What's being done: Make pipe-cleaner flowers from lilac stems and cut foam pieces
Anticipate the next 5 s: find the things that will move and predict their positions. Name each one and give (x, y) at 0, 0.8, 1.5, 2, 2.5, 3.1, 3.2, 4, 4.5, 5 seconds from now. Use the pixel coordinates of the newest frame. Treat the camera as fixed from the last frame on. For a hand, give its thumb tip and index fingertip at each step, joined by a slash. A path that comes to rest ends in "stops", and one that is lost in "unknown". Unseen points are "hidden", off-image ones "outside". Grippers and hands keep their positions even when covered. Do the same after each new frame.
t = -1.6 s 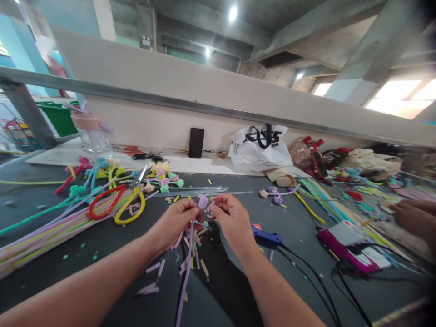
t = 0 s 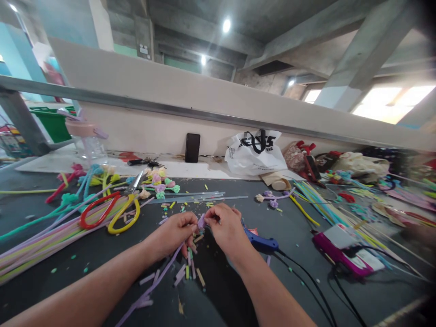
lilac pipe-cleaner flower with stem: (200, 223) (199, 219) (193, 208) (192, 210) (190, 206) (191, 203) (191, 203) (189, 202) (188, 203) (181, 200)
blue hot glue gun: (259, 242) (259, 242) (259, 242) (259, 242) (253, 216) (211, 231) (211, 232) (218, 234) (247, 226) (250, 229)
left hand: (199, 228)/(197, 233) (196, 224)/(194, 228) (191, 214)/(189, 218) (190, 216)/(188, 220) (188, 211)/(187, 216) (189, 211)/(188, 216) (189, 211)/(189, 216) (188, 208)/(186, 214) (188, 207)/(185, 213) (183, 203)/(181, 208)
right hand: (210, 218)/(206, 221) (210, 211)/(208, 208) (212, 213)/(206, 210) (266, 234)/(254, 219) (242, 222)/(242, 215) (217, 238)/(216, 237) (216, 239)/(216, 240) (220, 238)/(219, 233) (260, 233)/(255, 221) (192, 259)/(187, 269)

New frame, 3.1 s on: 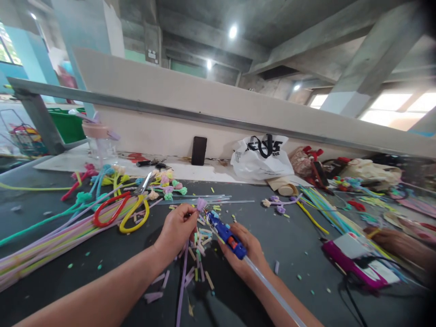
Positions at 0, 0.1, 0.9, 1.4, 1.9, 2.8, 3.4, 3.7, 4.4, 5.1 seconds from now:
lilac pipe-cleaner flower with stem: (200, 206) (200, 206) (198, 205) (197, 206) (191, 203) (193, 200) (196, 203) (192, 200) (200, 205) (211, 221)
blue hot glue gun: (225, 234) (225, 235) (231, 238) (255, 230) (272, 235) stops
short lilac cut piece: hidden hidden hidden hidden hidden hidden hidden hidden (203, 219) (216, 224)
left hand: (198, 214)/(197, 218) (199, 214)/(197, 219) (197, 211)/(195, 217) (197, 210)/(194, 216) (192, 205)/(190, 210) (191, 203)/(190, 209) (194, 206)/(192, 211) (191, 204)/(189, 208) (197, 209)/(194, 214) (204, 224)/(206, 231)
right hand: (226, 242)/(226, 241) (225, 243)/(225, 244) (229, 242)/(228, 237) (267, 239)/(262, 227) (202, 262)/(196, 271) (179, 253)/(178, 250) (183, 267)/(176, 260) (184, 249)/(179, 250) (210, 222)/(203, 224) (220, 217)/(216, 221)

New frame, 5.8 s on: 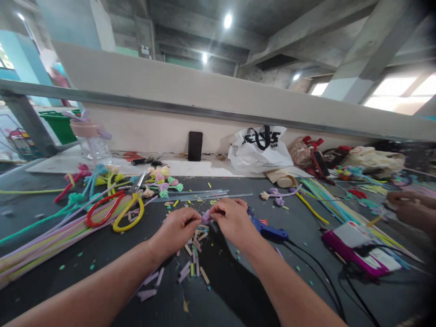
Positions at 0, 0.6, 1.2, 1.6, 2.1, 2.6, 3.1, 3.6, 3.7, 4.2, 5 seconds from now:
lilac pipe-cleaner flower with stem: (206, 217) (205, 219) (202, 207) (205, 208) (210, 216) (211, 216) (211, 217) (210, 220) (210, 221) stops
left hand: (198, 220)/(200, 228) (197, 222)/(200, 228) (199, 209)/(199, 217) (202, 213)/(201, 221) (206, 219)/(205, 227) (206, 226)/(206, 217) (204, 224)/(207, 225) (204, 224)/(209, 223) (205, 224)/(208, 221) (203, 227)/(209, 226) (210, 223)/(206, 223)
right hand: (213, 213)/(211, 217) (213, 213)/(210, 219) (218, 199)/(211, 195) (209, 219)/(205, 207) (213, 218)/(210, 208) (210, 218)/(211, 213) (209, 217)/(210, 214) (208, 209)/(209, 212) (208, 211)/(209, 215) (208, 214)/(210, 215) (205, 218)/(209, 219)

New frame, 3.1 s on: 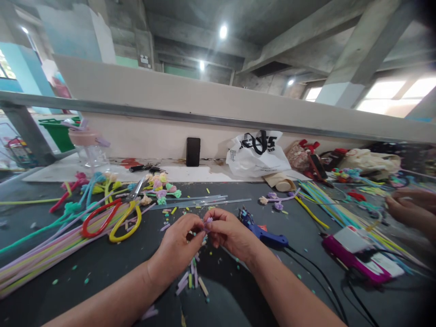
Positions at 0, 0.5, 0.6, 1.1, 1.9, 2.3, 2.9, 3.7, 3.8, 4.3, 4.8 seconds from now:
lilac pipe-cleaner flower with stem: (208, 224) (208, 228) (207, 229) (206, 230) (204, 228) (203, 229) (199, 218) (203, 217) stops
left hand: (201, 232)/(205, 233) (202, 232)/(206, 231) (202, 232)/(205, 229) (201, 235)/(207, 234) (208, 231)/(203, 231) (208, 232)/(200, 232) (197, 224)/(191, 222) (202, 223)/(195, 222) (202, 223)/(195, 223) (201, 221)/(197, 221) (201, 226)/(204, 226)
right hand: (206, 225)/(207, 222) (205, 217)/(206, 219) (204, 218)/(207, 222) (205, 221)/(208, 223) (202, 226)/(206, 227) (201, 226)/(205, 227) (215, 210)/(208, 205) (202, 223)/(207, 225) (203, 222)/(207, 227) (202, 221)/(199, 228) (204, 221)/(202, 231)

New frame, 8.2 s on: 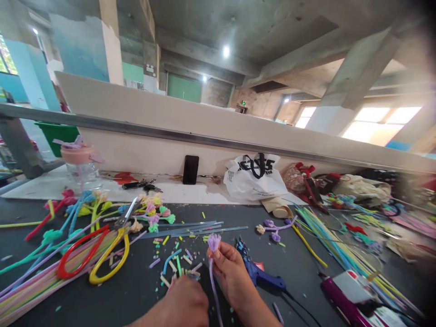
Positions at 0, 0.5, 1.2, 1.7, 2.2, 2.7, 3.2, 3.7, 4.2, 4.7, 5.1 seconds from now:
lilac pipe-cleaner flower with stem: (214, 245) (195, 270) (192, 275) (201, 255) (195, 262) (195, 263) (196, 265) (197, 265) (196, 265) (198, 267) (198, 268)
right hand: (213, 252)/(210, 256) (197, 277)/(189, 283) (195, 286)/(198, 292) (203, 260)/(201, 270) (198, 270)/(201, 280) (198, 276)/(198, 266) (202, 272)/(195, 265) (203, 270)/(199, 270) (200, 273)/(196, 269) (198, 281)/(196, 273) (197, 285)/(197, 276)

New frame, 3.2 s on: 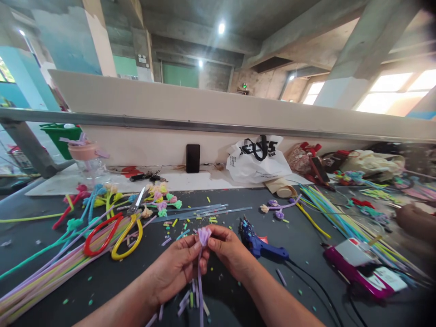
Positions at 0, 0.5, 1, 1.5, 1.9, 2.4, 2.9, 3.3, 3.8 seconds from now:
lilac pipe-cleaner flower with stem: (204, 238) (204, 238) (203, 238) (205, 240) (206, 241) (205, 247) (202, 246) (202, 250) (189, 228)
left hand: (203, 245)/(209, 242) (203, 243)/(210, 250) (202, 242)/(206, 253) (203, 244)/(205, 254) (203, 244)/(203, 257) (201, 249)/(198, 261) (199, 250)/(197, 264) (199, 254)/(199, 263) (190, 235)/(186, 241)
right hand: (209, 242)/(203, 238) (209, 241)/(206, 242) (207, 244)/(204, 242) (205, 250)/(204, 245) (205, 253)/(204, 246) (201, 261)/(200, 250) (205, 261)/(198, 243) (205, 263)/(197, 246) (206, 249)/(205, 216)

